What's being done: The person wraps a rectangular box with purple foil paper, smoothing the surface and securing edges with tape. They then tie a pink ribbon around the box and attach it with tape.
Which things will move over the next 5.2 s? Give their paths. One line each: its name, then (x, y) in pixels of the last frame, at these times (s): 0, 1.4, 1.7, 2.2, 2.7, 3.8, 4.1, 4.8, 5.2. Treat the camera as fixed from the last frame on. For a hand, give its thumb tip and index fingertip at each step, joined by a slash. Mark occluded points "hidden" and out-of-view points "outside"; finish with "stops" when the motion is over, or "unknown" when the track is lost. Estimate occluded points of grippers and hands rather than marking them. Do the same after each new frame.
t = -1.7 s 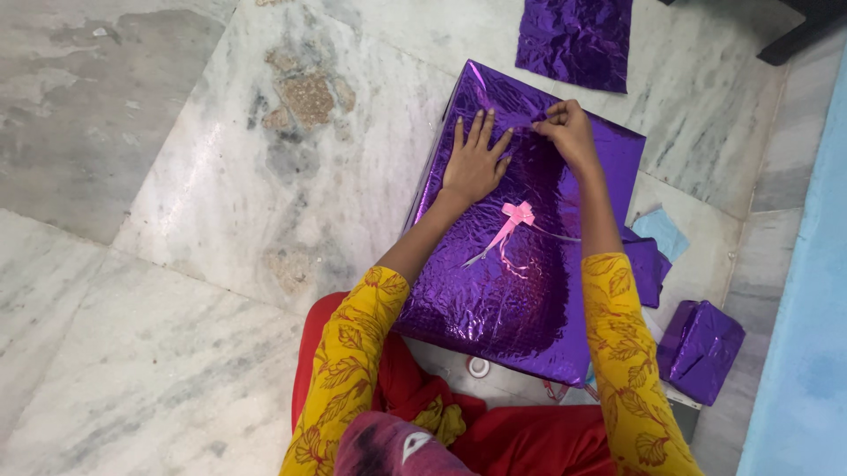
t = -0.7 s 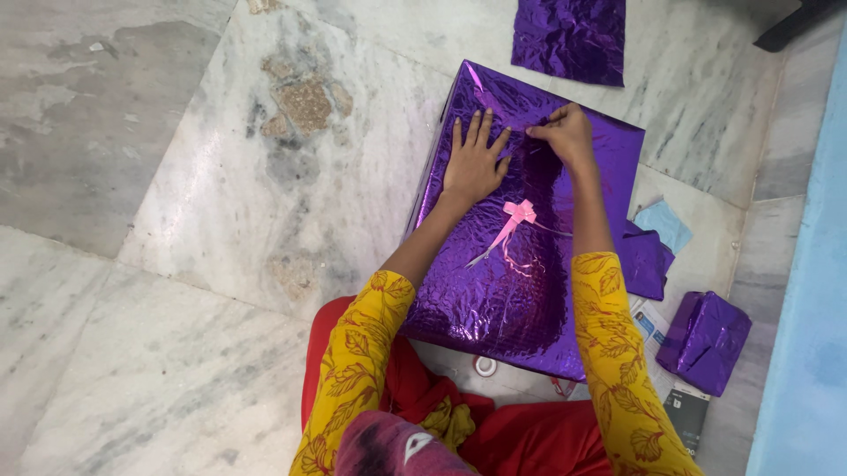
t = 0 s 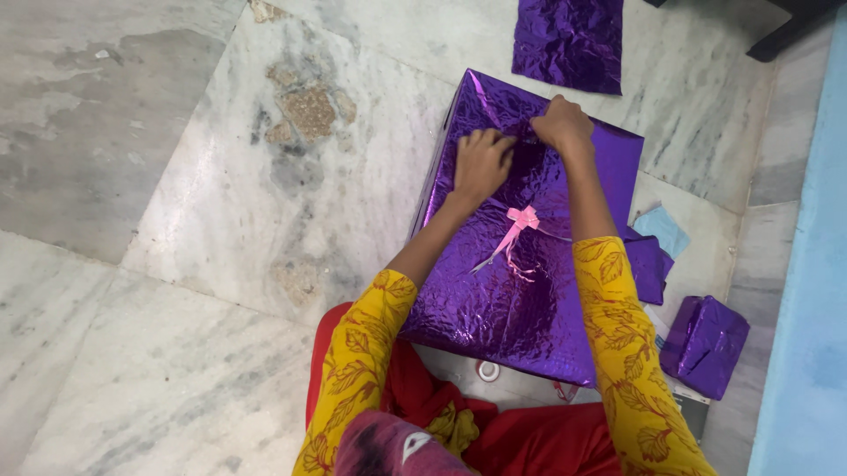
left hand: (511, 154)/(513, 139) (524, 147)/(520, 141) (524, 146)/(522, 142) (525, 144)/(524, 139) (529, 151)/(525, 142) (518, 151)/(520, 145) stops
right hand: (533, 122)/(552, 115) (512, 99)/(534, 112) (542, 85)/(560, 93) (539, 138)/(530, 114) (534, 136)/(532, 112) (529, 137)/(537, 109) (524, 134)/(538, 108) (518, 135)/(540, 108) (529, 130)/(542, 111)

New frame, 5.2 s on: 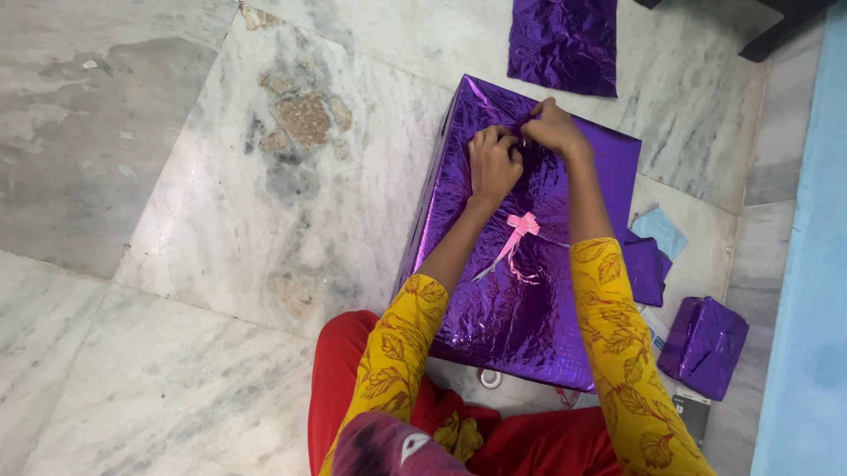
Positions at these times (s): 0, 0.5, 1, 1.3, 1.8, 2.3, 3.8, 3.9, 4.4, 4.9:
left hand: (514, 151)/(514, 139) (519, 150)/(518, 140) (519, 151)/(520, 143) (516, 150)/(519, 142) (522, 149)/(518, 144) (534, 142)/(514, 142) (522, 140)/(515, 141) (521, 133)/(514, 134) (522, 131)/(514, 141) (521, 138)/(505, 135)
right hand: (526, 131)/(538, 112) (536, 143)/(535, 119) (557, 146)/(556, 124) (536, 153)/(546, 150) (534, 148)/(537, 147) (529, 151)/(535, 147) (530, 147)/(547, 152) (530, 146)/(551, 153) (528, 148)/(555, 155) (522, 156)/(549, 152)

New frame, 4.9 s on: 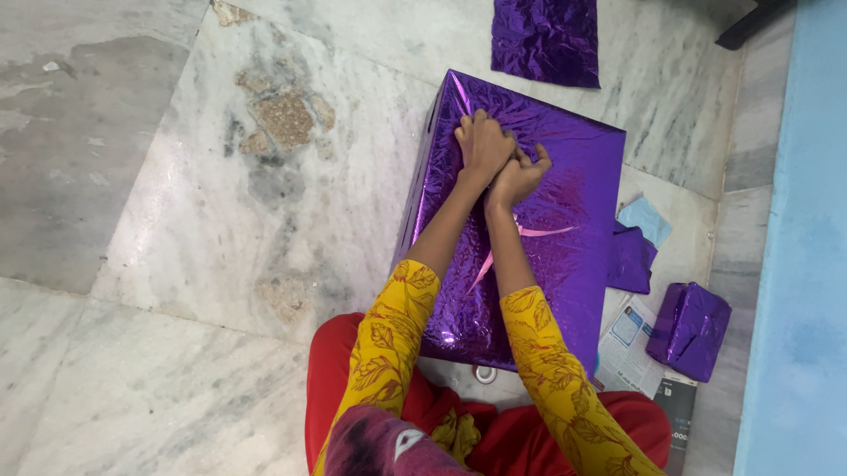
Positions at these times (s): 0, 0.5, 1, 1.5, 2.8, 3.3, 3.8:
pink ribbon bow: (511, 231) (511, 231) (511, 231) (511, 231) (714, 473) outside outside
piece of clear tape: hidden (505, 144) (514, 132) (529, 132) hidden hidden hidden
left hand: (509, 133)/(493, 130) (501, 136)/(496, 130) (504, 130)/(495, 121) (498, 134)/(491, 119) (549, 243)/(536, 235) (636, 328)/(624, 305) (652, 370)/(653, 322)
right hand: (511, 150)/(538, 145) (511, 155)/(532, 145) (527, 151)/(524, 133) (540, 150)/(533, 128) (616, 342)/(620, 322) (653, 317)/(656, 304) (722, 351)/(723, 344)

